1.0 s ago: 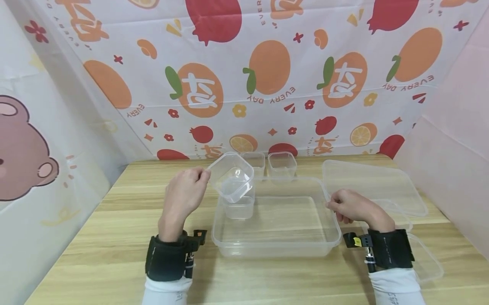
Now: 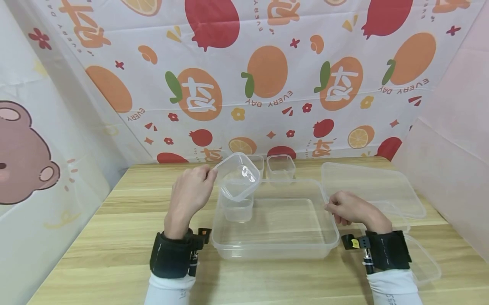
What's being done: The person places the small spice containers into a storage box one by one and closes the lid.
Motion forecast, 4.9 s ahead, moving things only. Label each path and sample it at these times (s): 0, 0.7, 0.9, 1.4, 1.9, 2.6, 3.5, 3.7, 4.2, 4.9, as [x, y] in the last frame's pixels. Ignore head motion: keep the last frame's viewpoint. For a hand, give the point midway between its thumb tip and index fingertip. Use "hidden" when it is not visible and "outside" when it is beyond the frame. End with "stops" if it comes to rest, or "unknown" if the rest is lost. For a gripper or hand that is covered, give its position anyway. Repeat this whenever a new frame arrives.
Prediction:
small clear square container: [238, 176] [243, 175] [245, 175] [248, 177] [255, 177] [264, 178] [268, 182] [268, 183] [267, 187] [267, 193]
left hand: [199, 179] [206, 176] [209, 175] [215, 174] [223, 172] [232, 173] [235, 177] [235, 177] [237, 179] [239, 185]

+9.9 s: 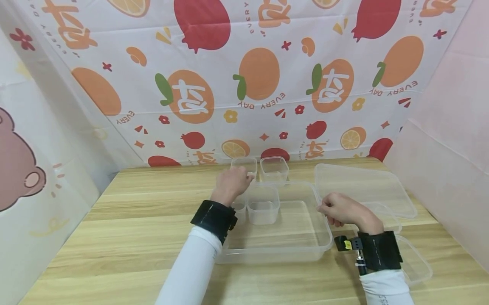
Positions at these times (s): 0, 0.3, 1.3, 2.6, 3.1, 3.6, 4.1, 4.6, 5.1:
left hand: [235, 182] [232, 181] [222, 174] [217, 171] [218, 173] [217, 175] [218, 165] [216, 163] [215, 160]

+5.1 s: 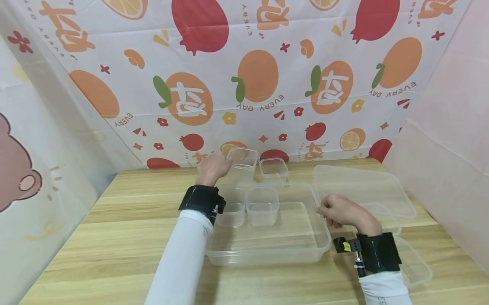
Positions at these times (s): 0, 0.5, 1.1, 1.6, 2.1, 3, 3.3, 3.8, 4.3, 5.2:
small clear square container: [241, 164] [244, 162] [249, 161] [258, 160] [265, 162] [278, 167] [282, 172] [284, 178] [290, 183] [293, 189]
left hand: [214, 162] [214, 161] [218, 160] [227, 159] [231, 161] [243, 166] [246, 170] [253, 170] [257, 174] [262, 178]

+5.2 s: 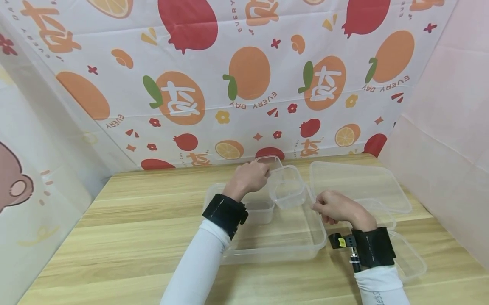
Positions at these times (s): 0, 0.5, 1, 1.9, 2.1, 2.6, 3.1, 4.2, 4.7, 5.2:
small clear square container: [287, 187] [288, 190] [289, 195] [290, 201] [290, 201] [290, 201] stops
left hand: [256, 176] [259, 179] [261, 182] [263, 186] [263, 186] [261, 186] [261, 187] [229, 184] [213, 191] [206, 189]

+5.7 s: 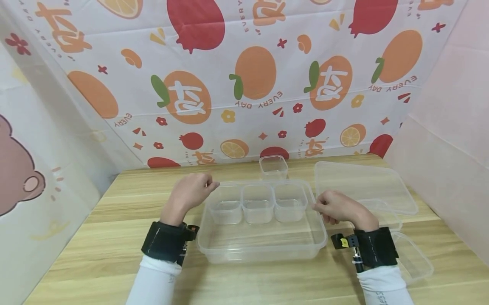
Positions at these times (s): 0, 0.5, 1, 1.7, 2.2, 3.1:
left hand: [202, 190] [196, 200] [194, 201] [191, 202] stops
right hand: [304, 213] [305, 214] [304, 214] [304, 213] [305, 213] [307, 202]

